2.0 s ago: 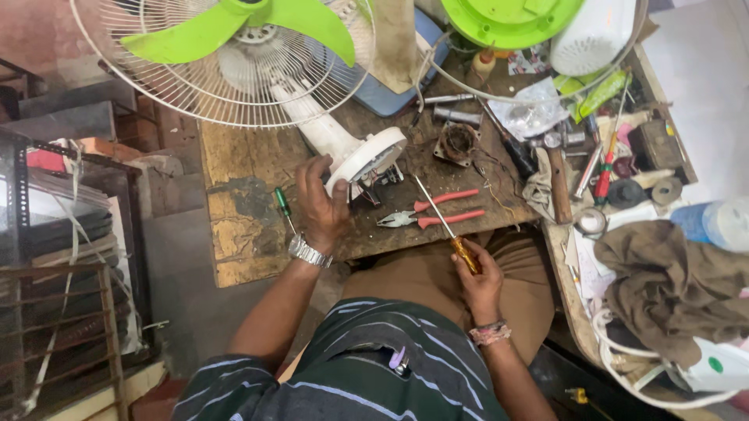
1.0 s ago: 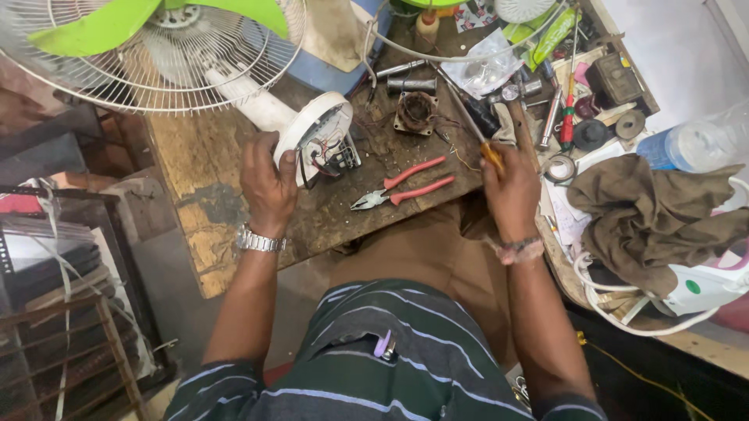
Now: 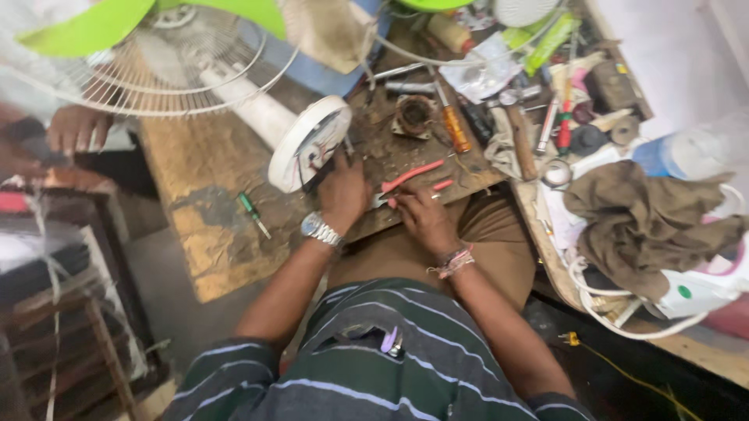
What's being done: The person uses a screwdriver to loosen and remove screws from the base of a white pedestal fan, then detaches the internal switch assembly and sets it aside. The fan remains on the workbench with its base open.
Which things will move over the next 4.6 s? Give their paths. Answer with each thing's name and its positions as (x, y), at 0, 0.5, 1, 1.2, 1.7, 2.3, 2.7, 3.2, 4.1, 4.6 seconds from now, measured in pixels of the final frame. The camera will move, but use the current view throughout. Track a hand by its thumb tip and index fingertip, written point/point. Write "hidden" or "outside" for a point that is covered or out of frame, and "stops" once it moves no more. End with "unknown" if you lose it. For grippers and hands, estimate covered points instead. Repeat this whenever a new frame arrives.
push-button switch assembly: (346, 147) (353, 162) (348, 165) (356, 164) (369, 155) (369, 155) (369, 155) (369, 155) (369, 155) (361, 157)
black capacitor: (318, 181) (318, 181) (318, 181) (318, 181) (318, 181) (313, 198) (321, 189) (326, 172) hidden hidden
left hand: (367, 182)/(357, 150) (367, 191)/(359, 184) (382, 236)/(382, 227) (380, 238)/(380, 228) (350, 211)/(342, 195) (333, 197)/(321, 175) (330, 195)/(321, 180) (312, 177)/(310, 173) (349, 176)/(356, 163) (345, 164)/(345, 158)
right hand: (396, 206)/(397, 192) (397, 206)/(397, 193) (345, 188)/(353, 140) (346, 185)/(352, 145) (382, 174)/(383, 152) (319, 179)/(301, 165) (314, 154)/(310, 148) (332, 168)/(335, 158) (370, 182)/(370, 171) (361, 174)/(365, 148)

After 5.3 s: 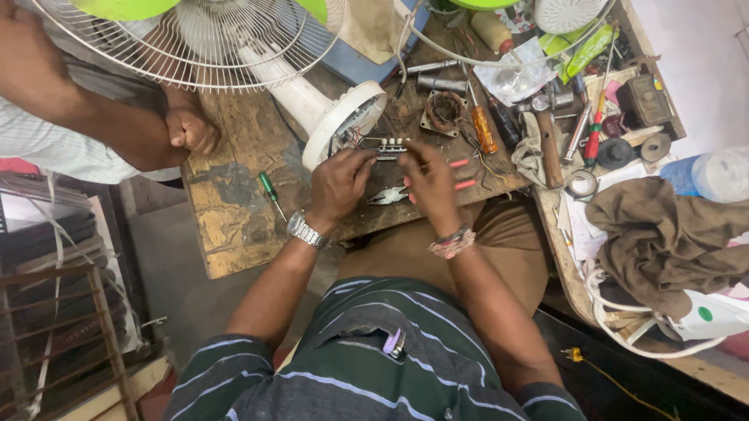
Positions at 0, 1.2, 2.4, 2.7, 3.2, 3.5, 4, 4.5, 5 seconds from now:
white fan with green blades: (255, 61) (255, 61) (255, 61) (255, 61) (255, 61) (252, 41) (247, 17) (238, 5) (245, 3)
push-button switch assembly: (392, 149) (392, 149) (392, 149) (392, 149) (392, 149) (392, 149) (359, 130) (375, 104) hidden
left hand: (373, 160)/(374, 154) (375, 161)/(376, 153) (378, 158)/(380, 150) (380, 157)/(381, 148) (326, 148)/(289, 115) (340, 128)/(318, 108) (261, 45)/(258, 52) outside outside
right hand: (402, 158)/(404, 144) (386, 153)/(383, 177) (392, 160)/(395, 157) (391, 163)/(394, 157) (413, 170)/(427, 143) (416, 160)/(422, 137) (411, 166)/(417, 145) (437, 140)/(441, 124) (361, 102)/(339, 86)

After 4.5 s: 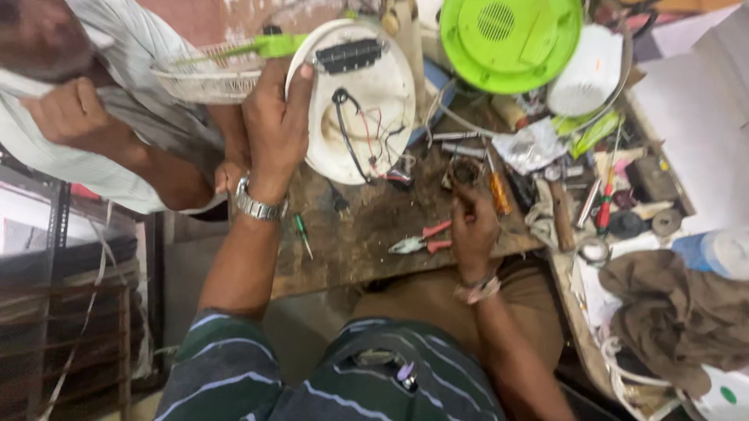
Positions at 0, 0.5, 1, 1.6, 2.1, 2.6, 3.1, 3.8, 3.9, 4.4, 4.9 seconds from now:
white fan with green blades: (307, 88) (313, 87) (321, 87) (324, 80) (323, 79) (321, 79) (323, 86) stops
left hand: (304, 69)/(305, 64) (324, 79)/(313, 59) (340, 95)/(313, 39) (324, 70)/(331, 22) (328, 76)/(334, 28) (328, 73)/(336, 27) (333, 78)/(341, 31) (337, 83)/(345, 36) stops
right hand: (457, 201)/(462, 187) (392, 163)/(375, 149) (385, 153)/(376, 145) (381, 80)/(369, 76) (377, 77)/(380, 82) (381, 71)/(379, 80) (386, 79)/(384, 85) (393, 80)/(388, 89) (396, 76)/(389, 84) (394, 80)/(393, 90) (394, 88)/(389, 83)

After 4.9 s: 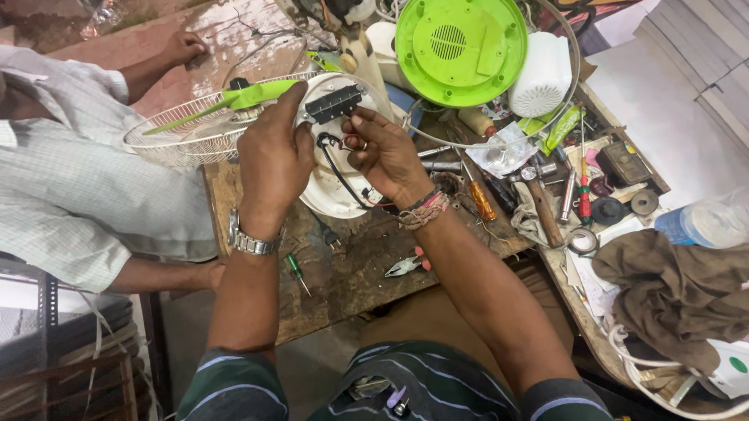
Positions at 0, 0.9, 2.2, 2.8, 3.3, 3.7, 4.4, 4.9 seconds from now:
right hand: (360, 119)/(355, 115) (344, 122)/(343, 113) (340, 120)/(336, 120) (339, 121)/(335, 123) (330, 128)/(326, 122) (338, 121)/(333, 123) (336, 127)/(334, 120) (333, 127)/(332, 121)

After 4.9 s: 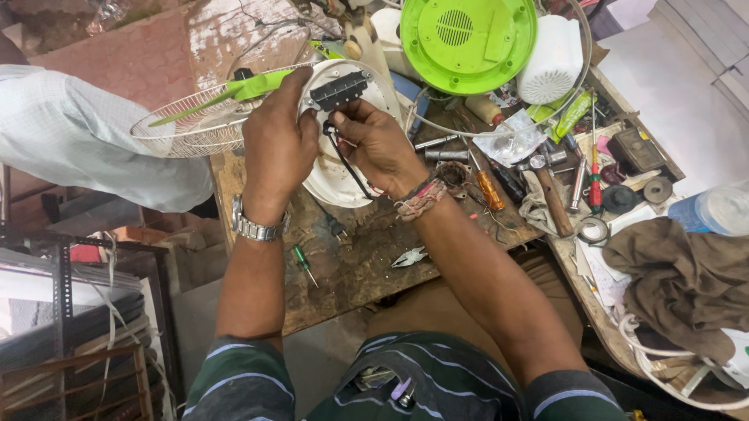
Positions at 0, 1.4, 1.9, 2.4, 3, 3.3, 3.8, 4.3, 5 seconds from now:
white fan with green blades: (298, 123) (298, 123) (295, 123) (284, 86) (285, 93) (296, 102) (297, 152) (292, 164) (266, 162)
push-button switch assembly: hidden hidden hidden (404, 159) (400, 151) (404, 175) (408, 231) hidden hidden
black capacitor: hidden hidden hidden (382, 161) (382, 160) (387, 176) hidden hidden (387, 268)
left hand: (306, 114)/(308, 70) (304, 113)/(306, 70) (297, 108)/(300, 68) (235, 41)/outside (235, 44)/(230, 24) (248, 64)/(249, 25) (298, 158)/(285, 116) (291, 189)/(314, 192) (246, 167)/(257, 155)
right hand: (338, 116)/(337, 111) (346, 109)/(339, 111) (413, 175)/(404, 148) (420, 212)/(412, 196) (405, 229)/(398, 217) (409, 228)/(401, 217) (411, 158)/(414, 130) (401, 174)/(398, 157) (399, 196)/(390, 182)

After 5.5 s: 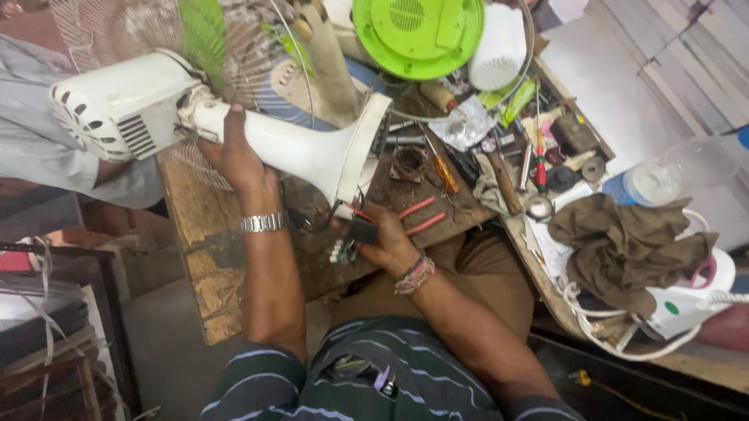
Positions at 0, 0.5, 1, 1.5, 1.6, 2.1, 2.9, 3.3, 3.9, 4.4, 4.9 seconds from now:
white fan with green blades: (222, 115) (243, 123) (248, 124) (244, 121) (242, 121) (236, 123) stops
push-button switch assembly: (343, 250) (366, 241) hidden hidden hidden hidden hidden hidden hidden hidden hidden
black capacitor: (364, 232) (387, 225) (391, 226) (383, 228) (382, 229) (375, 233) (353, 247) (360, 244) (369, 243) (366, 243) (364, 245)
left hand: (234, 101)/(217, 95) (257, 104)/(233, 98) (262, 103)/(237, 105) (256, 99)/(230, 100) (256, 100)/(230, 95) (249, 103)/(235, 100) (236, 111)/(230, 107) (239, 111)/(231, 106) (249, 110)/(231, 107) stops
right hand: (362, 199)/(345, 198) (380, 197)/(365, 192) (426, 157)/(431, 139) (408, 122)/(393, 92) (409, 125)/(398, 90) (402, 138)/(389, 118) (390, 158)/(378, 138) (392, 146)/(375, 125) (402, 141)/(405, 134) (400, 148)/(404, 144) (402, 148)/(400, 146)

